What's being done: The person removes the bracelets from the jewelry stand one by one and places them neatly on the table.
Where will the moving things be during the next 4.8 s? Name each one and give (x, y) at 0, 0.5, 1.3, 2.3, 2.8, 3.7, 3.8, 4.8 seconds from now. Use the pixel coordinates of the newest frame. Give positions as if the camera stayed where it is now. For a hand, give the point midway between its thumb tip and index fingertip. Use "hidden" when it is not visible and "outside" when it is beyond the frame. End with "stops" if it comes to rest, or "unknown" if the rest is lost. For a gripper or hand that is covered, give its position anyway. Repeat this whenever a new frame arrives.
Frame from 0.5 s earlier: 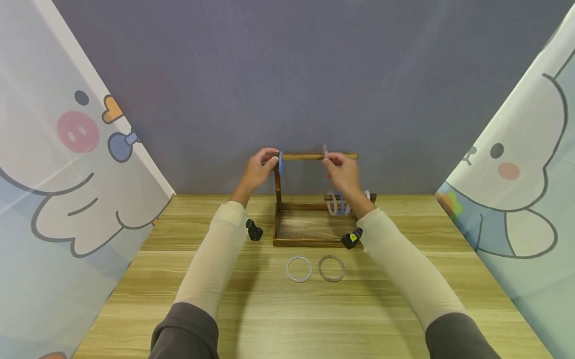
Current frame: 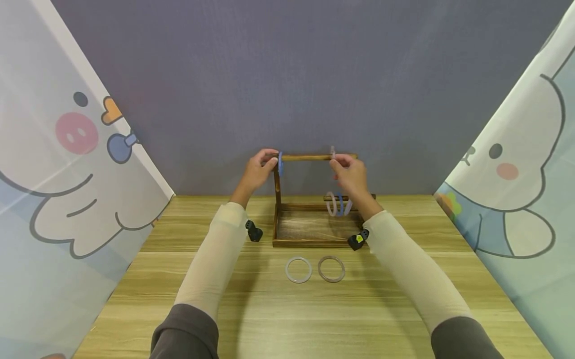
translucent grey-pink bracelet: (332, 156) (343, 156) (353, 155) (362, 158) (363, 161) (362, 172) (361, 174) (347, 200)
right hand: (332, 157) (343, 158) (353, 157) (363, 160) (363, 165) (360, 180) (359, 182) (350, 213)

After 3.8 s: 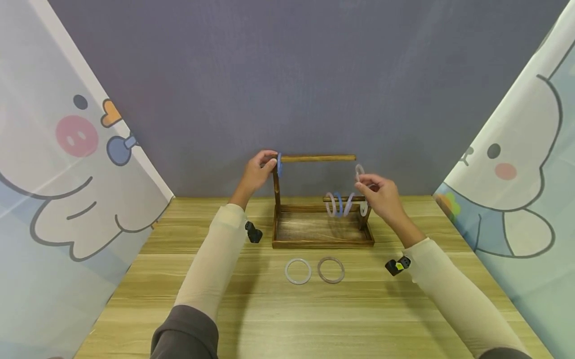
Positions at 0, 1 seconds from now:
translucent grey-pink bracelet: (360, 175) (347, 201)
right hand: (358, 182) (349, 214)

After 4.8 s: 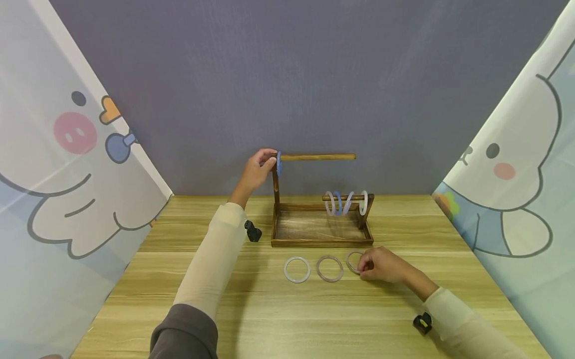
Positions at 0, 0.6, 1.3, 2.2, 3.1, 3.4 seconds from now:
right hand: (363, 282) (363, 280) (349, 271) (335, 252) (320, 227) (314, 217)

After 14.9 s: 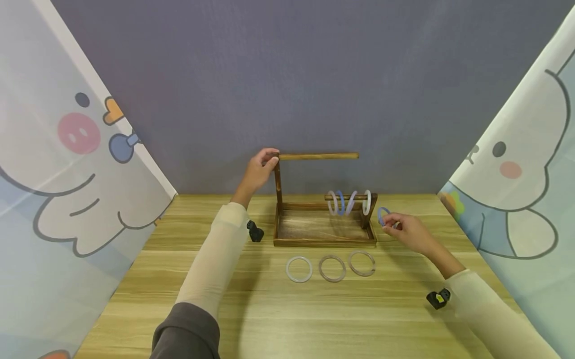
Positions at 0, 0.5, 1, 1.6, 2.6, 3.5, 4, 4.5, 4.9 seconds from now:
blue bracelet: (385, 217) (386, 232) (384, 249) (388, 262) (389, 264) stops
left hand: (277, 153) (276, 153) (276, 153) (277, 154) (278, 178) stops
right hand: (387, 230) (389, 245) (388, 264) (391, 279) (393, 285) (366, 245) (349, 229) (338, 220) (336, 215)

